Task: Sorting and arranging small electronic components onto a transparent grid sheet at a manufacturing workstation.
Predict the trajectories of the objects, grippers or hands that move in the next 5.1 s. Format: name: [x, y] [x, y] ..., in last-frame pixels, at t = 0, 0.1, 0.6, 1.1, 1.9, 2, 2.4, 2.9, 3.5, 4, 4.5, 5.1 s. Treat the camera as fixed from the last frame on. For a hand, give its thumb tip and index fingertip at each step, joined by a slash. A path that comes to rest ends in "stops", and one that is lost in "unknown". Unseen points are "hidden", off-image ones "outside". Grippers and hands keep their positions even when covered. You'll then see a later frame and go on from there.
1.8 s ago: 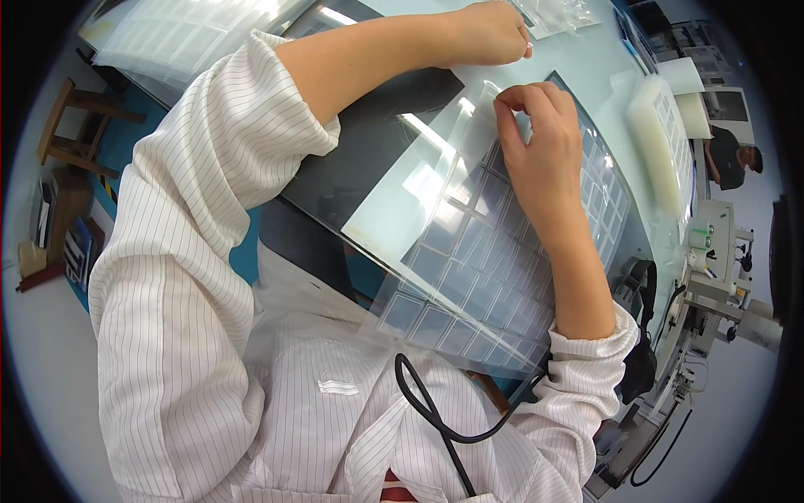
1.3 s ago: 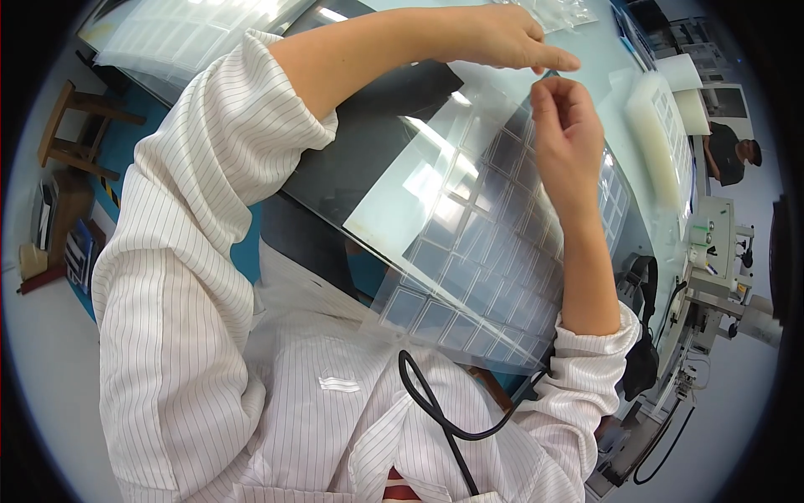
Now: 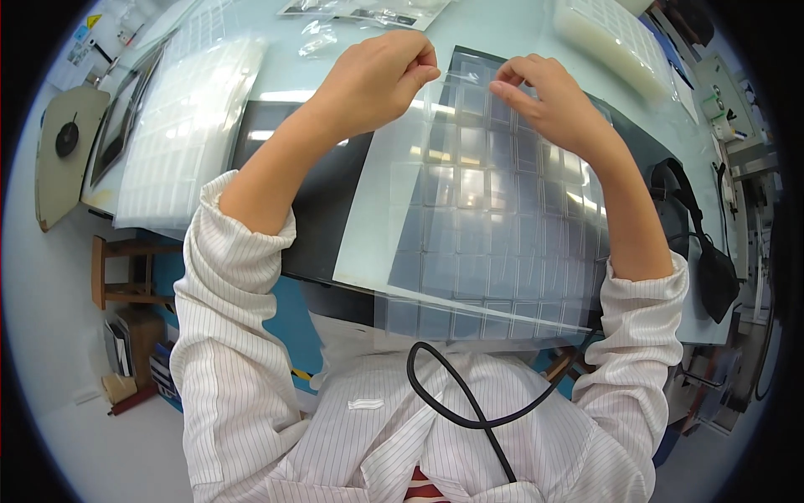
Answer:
transparent grid sheet: [487, 207] [495, 196] [531, 188] [529, 192] [525, 193] [525, 193] [525, 193] [527, 185] [527, 191] stops
left hand: [432, 75]/[423, 72] [436, 64]/[426, 59] [472, 97]/[470, 93] [482, 144]/[476, 136] [484, 144]/[479, 137] [484, 145]/[480, 137] [487, 141]/[482, 133] [470, 89]/[480, 99] [488, 68]/[502, 79] [534, 98]/[522, 114] [510, 89]/[518, 109] [510, 86]/[522, 106]
right hand: [500, 83]/[513, 80] [519, 81]/[532, 87] [576, 86]/[580, 81] [499, 98]/[501, 93] [503, 100]/[503, 93] [505, 100]/[504, 93] [507, 95]/[508, 86] [526, 109]/[527, 104] [516, 117]/[519, 114] [540, 99]/[532, 100] [541, 130]/[544, 127] [540, 126]/[545, 121]

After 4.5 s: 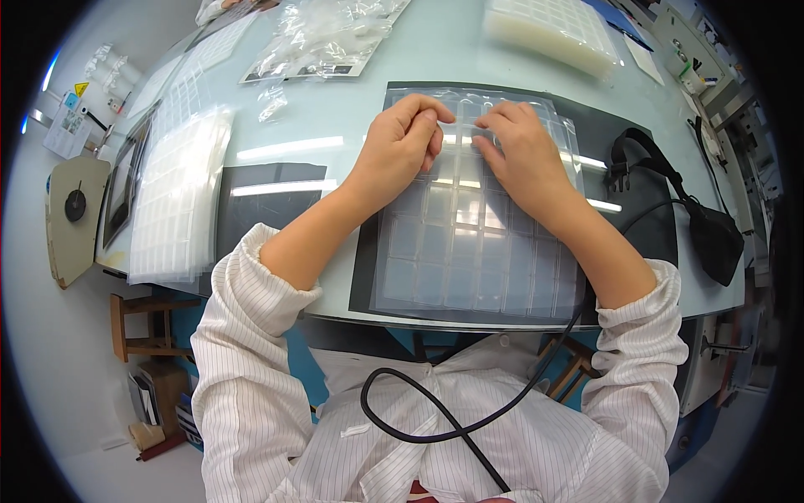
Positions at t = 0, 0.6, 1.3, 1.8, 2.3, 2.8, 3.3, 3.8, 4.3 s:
bunch of small clear film pieces: hidden hidden [429, 143] [436, 138] [443, 133] [450, 128] hidden hidden hidden
left hand: [435, 112]/[449, 128] [433, 108]/[454, 123] [419, 129]/[450, 113] [472, 130]/[483, 129] [470, 120]/[482, 114] [483, 123]/[478, 125] [493, 118]/[499, 139] [470, 128]/[491, 122] [479, 131]/[497, 129]
right hand: [482, 141]/[485, 137] [481, 137]/[485, 131] [482, 139]/[486, 133] [495, 126]/[489, 121] [495, 149]/[497, 143] [498, 150]/[499, 141] [533, 134]/[530, 127] [529, 149]/[530, 143] [532, 147]/[531, 139]

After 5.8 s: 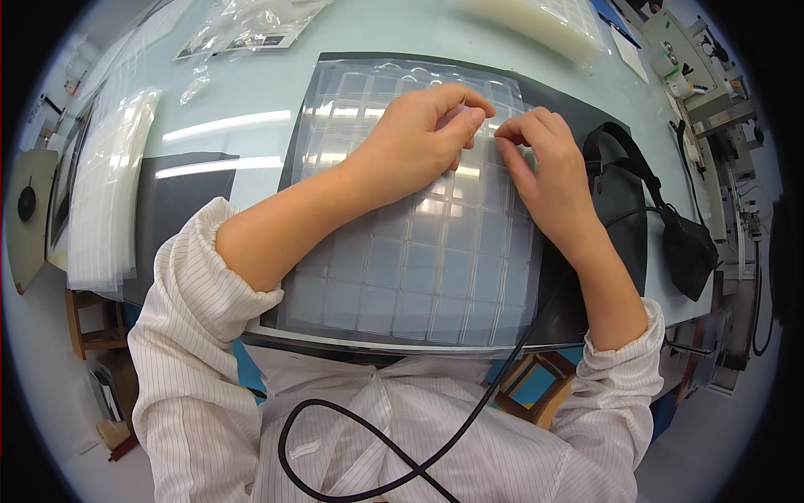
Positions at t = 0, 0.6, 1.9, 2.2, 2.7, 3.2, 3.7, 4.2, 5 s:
bunch of small clear film pieces: hidden [440, 115] hidden hidden hidden hidden hidden hidden [452, 132]
left hand: [484, 115]/[489, 122] [481, 119]/[487, 131] [503, 128]/[499, 155] [483, 122]/[474, 154] [474, 136]/[490, 157] [477, 137]/[495, 151] [476, 139]/[492, 155] [480, 146]/[493, 161] [474, 132]/[484, 138]
right hand: [506, 143]/[508, 134] [537, 162]/[531, 145] [535, 173]/[533, 166] [527, 189]/[528, 178] [529, 187]/[531, 179] [531, 189]/[529, 176] [535, 187]/[538, 177] [539, 191]/[542, 184] [508, 187]/[507, 176]

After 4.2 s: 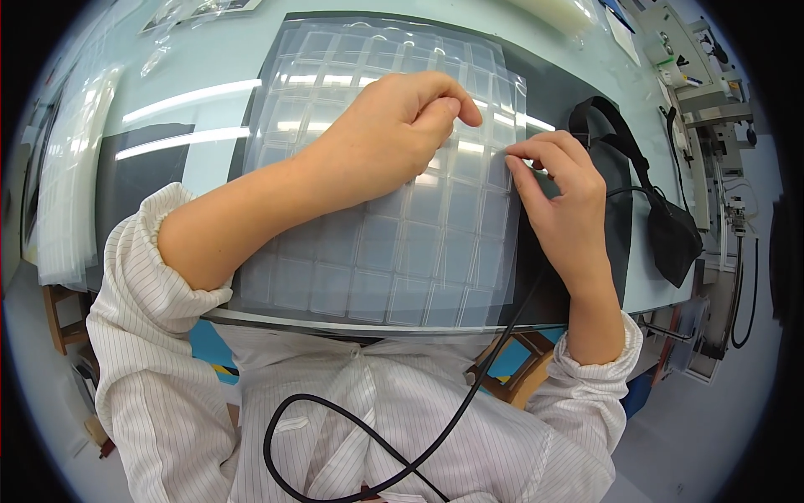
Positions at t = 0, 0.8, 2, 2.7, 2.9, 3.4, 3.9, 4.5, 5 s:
transparent grid sheet: [386, 176] [386, 176] [382, 184] [376, 186] [388, 175] [387, 184] [389, 193] [386, 192] [385, 184]
bunch of small clear film pieces: hidden [426, 92] [434, 95] [450, 115] [423, 88] [429, 104] [429, 111] [432, 111] [435, 104]
left hand: [456, 107]/[471, 125] [450, 92]/[461, 100] [459, 94]/[466, 103] [509, 135]/[490, 154] [485, 94]/[452, 124] [482, 114]/[452, 134] stops
right hand: [521, 161]/[525, 154] [487, 155]/[487, 142] [488, 154]/[489, 142] [509, 132]/[504, 122] [535, 155]/[532, 137] [522, 167]/[525, 160] [523, 172]/[521, 158] [518, 161]/[523, 157] [505, 140]/[526, 129]

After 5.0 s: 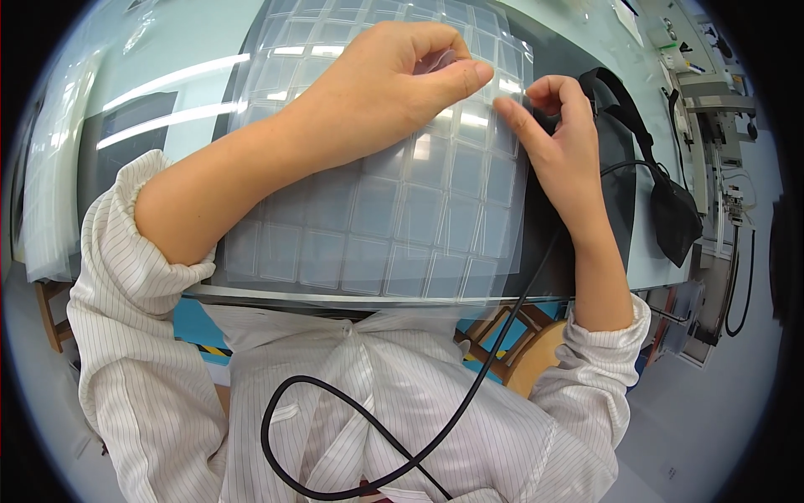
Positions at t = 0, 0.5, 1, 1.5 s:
transparent grid sheet: [381, 148] [374, 147] [373, 147] [361, 159]
bunch of small clear film pieces: [436, 62] [393, 45] [353, 34] [380, 61]
left hand: [489, 76]/[449, 98] outside/[418, 17] [378, 43]/[406, 45] [430, 72]/[430, 70]
right hand: [507, 104]/[529, 94] [477, 97]/[475, 82] [464, 99]/[464, 88] [454, 81]/[452, 70]

